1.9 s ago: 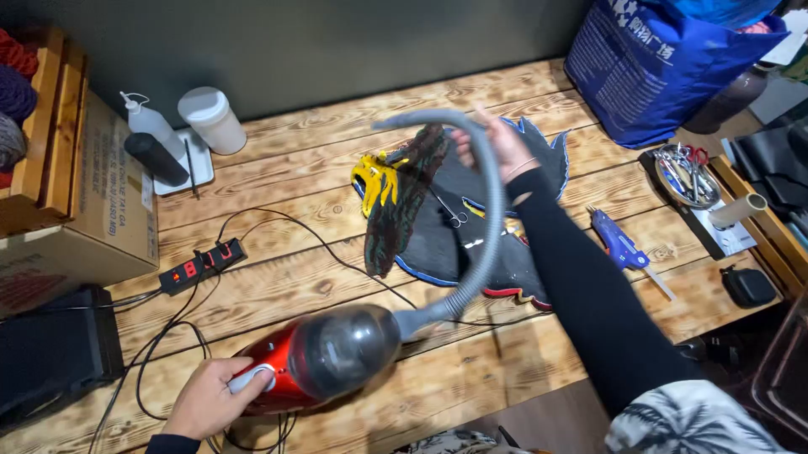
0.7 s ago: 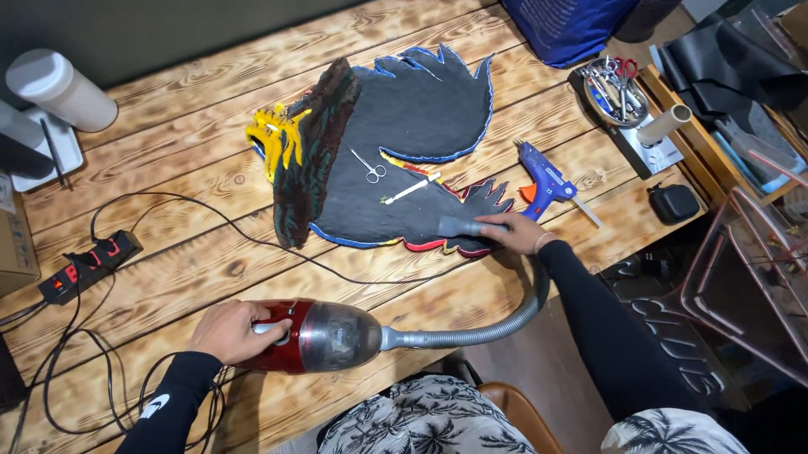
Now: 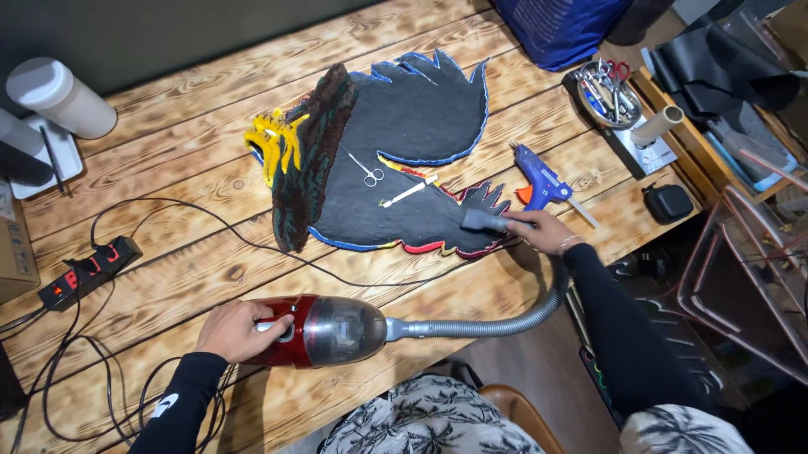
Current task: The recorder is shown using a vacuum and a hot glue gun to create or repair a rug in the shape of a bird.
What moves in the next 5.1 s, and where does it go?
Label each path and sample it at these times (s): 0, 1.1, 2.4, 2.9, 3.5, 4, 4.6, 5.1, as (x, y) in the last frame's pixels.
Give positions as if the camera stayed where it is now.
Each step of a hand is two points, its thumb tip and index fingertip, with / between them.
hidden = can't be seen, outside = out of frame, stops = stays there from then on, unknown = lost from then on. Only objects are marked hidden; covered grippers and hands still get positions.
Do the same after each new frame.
red handheld vacuum with grey hose: (321, 330) (306, 334) (275, 312) (281, 303) (240, 309) (220, 297) (262, 288) (249, 277)
bird-shaped rug with black backing: (375, 154) (367, 157) (377, 150) (377, 150) (368, 134) (356, 128) (323, 131) (306, 134)
left hand: (289, 318)/(270, 326) (273, 317)/(251, 326) (234, 304)/(217, 320) (246, 273)/(224, 298) (326, 175)/(289, 140) (311, 167)/(272, 134) (185, 109)/(197, 124) (142, 126)/(131, 119)
right hand: (509, 229)/(503, 221) (431, 271)/(425, 260) (448, 149)/(453, 144) (380, 131)/(384, 128) (382, 129)/(387, 131) (390, 105)/(397, 117) (332, 118)/(340, 122) (268, 129)/(277, 129)

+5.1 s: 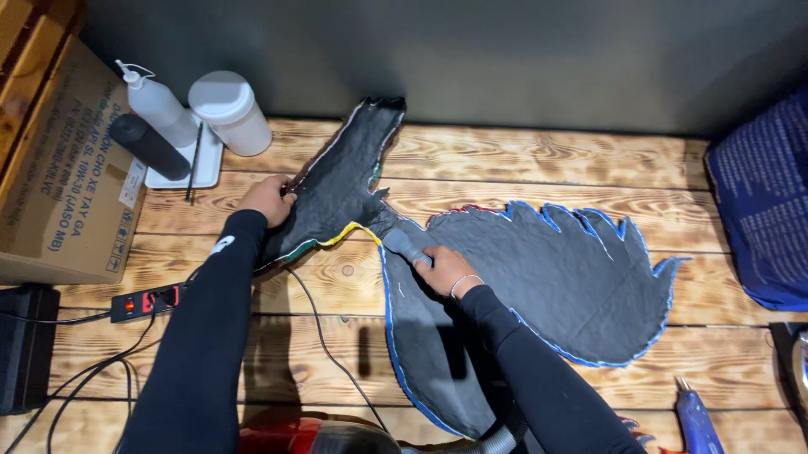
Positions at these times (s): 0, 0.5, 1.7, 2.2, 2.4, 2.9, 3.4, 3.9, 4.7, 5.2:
red handheld vacuum with grey hose: (322, 439) (313, 423) (313, 408) (322, 395) (322, 388) (333, 385) (325, 377) (320, 377) (318, 379) (313, 380)
bird-shaped rug with black backing: (454, 288) (461, 273) (483, 263) stops
left hand: (295, 197)/(287, 183) (305, 230)/(297, 208) (293, 254)/(252, 236) (310, 239)/(265, 220) (319, 228)/(270, 211) (316, 212)/(269, 200) (299, 207)/(253, 204) (282, 208)/(255, 197) (271, 206)/(265, 201) (260, 203)/(260, 203)
right hand: (416, 263)/(422, 258) (396, 235)/(407, 233) (288, 232)/(295, 222) (329, 200)/(337, 190) (326, 200)/(336, 194) (408, 144)/(423, 149) (337, 198)/(347, 197) (313, 211)/(322, 203) (311, 217)/(322, 209) (311, 218)/(322, 209)

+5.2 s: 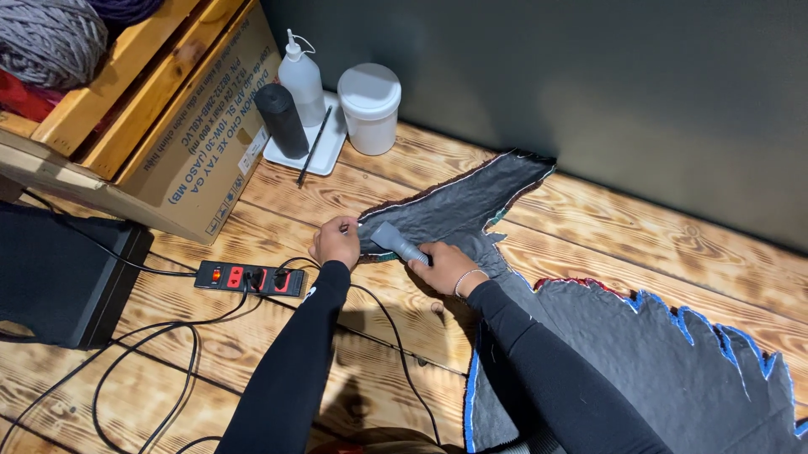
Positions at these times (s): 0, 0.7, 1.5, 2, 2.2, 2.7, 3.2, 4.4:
red handheld vacuum with grey hose: (366, 445) (362, 447) (357, 449) (357, 452) outside outside outside outside
left hand: (355, 225)/(355, 224) (355, 232)/(350, 226) (355, 229)/(353, 226) (361, 238)/(354, 226) (361, 240)/(346, 224) (404, 302)/(383, 254) (390, 307)/(358, 263) (423, 312)/(417, 262)
right hand: (410, 263)/(419, 253) (424, 253)/(440, 254) (428, 258)/(443, 256) (430, 261)/(444, 255) (443, 262)/(458, 257) (518, 313)/(532, 300) (483, 284)/(495, 273) (465, 312)/(476, 295)

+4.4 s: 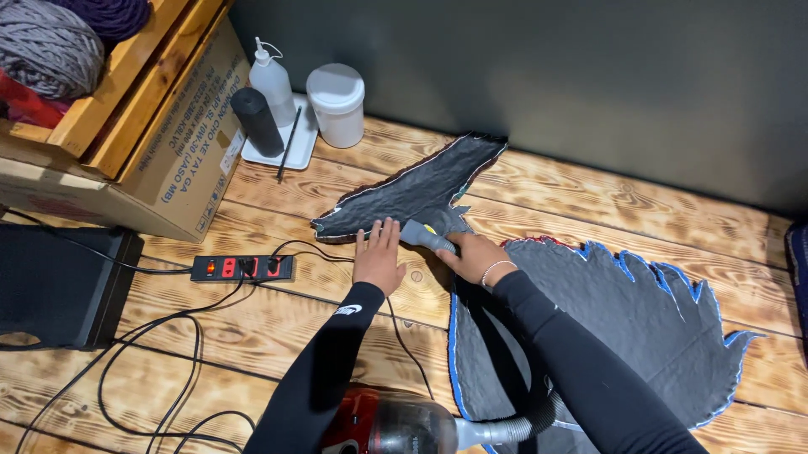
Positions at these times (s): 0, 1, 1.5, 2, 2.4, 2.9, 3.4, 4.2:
red handheld vacuum with grey hose: (379, 422) (380, 424) (371, 451) outside outside outside outside outside
left hand: (404, 265)/(395, 221) (432, 270)/(420, 230) (445, 313)/(443, 269) (446, 402)/(464, 371) outside/(480, 441) outside outside outside
right hand: (439, 253)/(448, 242) (482, 261)/(495, 257) (511, 342)/(521, 341) (554, 447)/(559, 437) outside outside outside outside

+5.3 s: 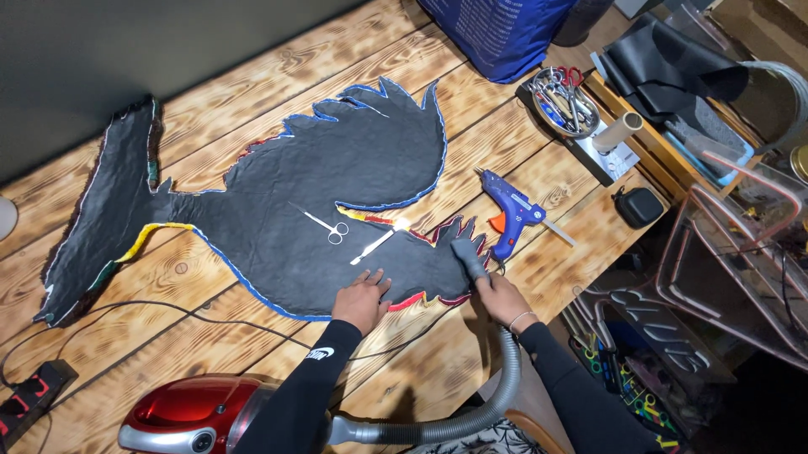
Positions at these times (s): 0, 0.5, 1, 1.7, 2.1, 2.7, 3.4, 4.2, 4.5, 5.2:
red handheld vacuum with grey hose: (227, 419) (231, 407) (239, 397) (239, 365) (239, 374) (231, 378) (230, 376) (223, 366) (229, 366) (245, 379)
left hand: (387, 305)/(388, 283) (387, 293)/(381, 279) (360, 275)/(314, 244) (361, 277)/(315, 237) (359, 275)/(310, 237) (354, 266)/(303, 229) (350, 263)/(302, 227) (300, 261)/(286, 245) (317, 259)/(284, 238) (263, 320)/(225, 329)
right hand: (478, 279)/(482, 285) (474, 246)/(469, 260) (420, 174)/(416, 181) (373, 144)/(375, 147) (338, 160)/(341, 160) (291, 158)/(294, 162) (296, 149)/(298, 151) (249, 102)/(248, 112) (237, 147)/(235, 154) (300, 167)/(297, 151)

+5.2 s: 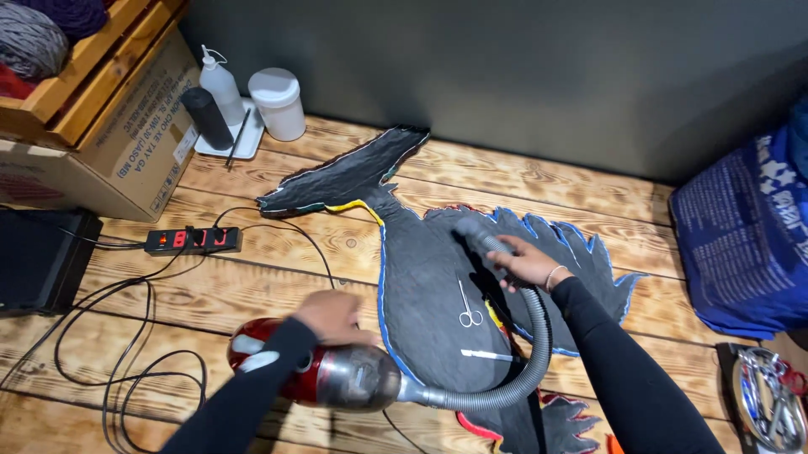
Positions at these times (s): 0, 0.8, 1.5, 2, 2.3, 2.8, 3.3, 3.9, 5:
red handheld vacuum with grey hose: (323, 371) (254, 395) outside outside (14, 407) outside (1, 433) hidden hidden
blue hot glue gun: (614, 445) (614, 445) (614, 445) (614, 445) (614, 445) (614, 445) (614, 445) outside (395, 348)
left hand: (376, 344)/(345, 323) (235, 398)/(224, 392) (21, 425)/outside outside/(21, 439) (25, 375)/(42, 380) (54, 362)/outside (316, 342)/(299, 312) (389, 337)/(383, 339) (401, 347)/(405, 350)
right hand: (488, 260)/(490, 243) (635, 182)/(620, 191) (148, 304)/(163, 263) outside (118, 327)/(129, 317) (304, 300)/(303, 303) (550, 396)/(543, 394) outside (504, 390)/(502, 370)

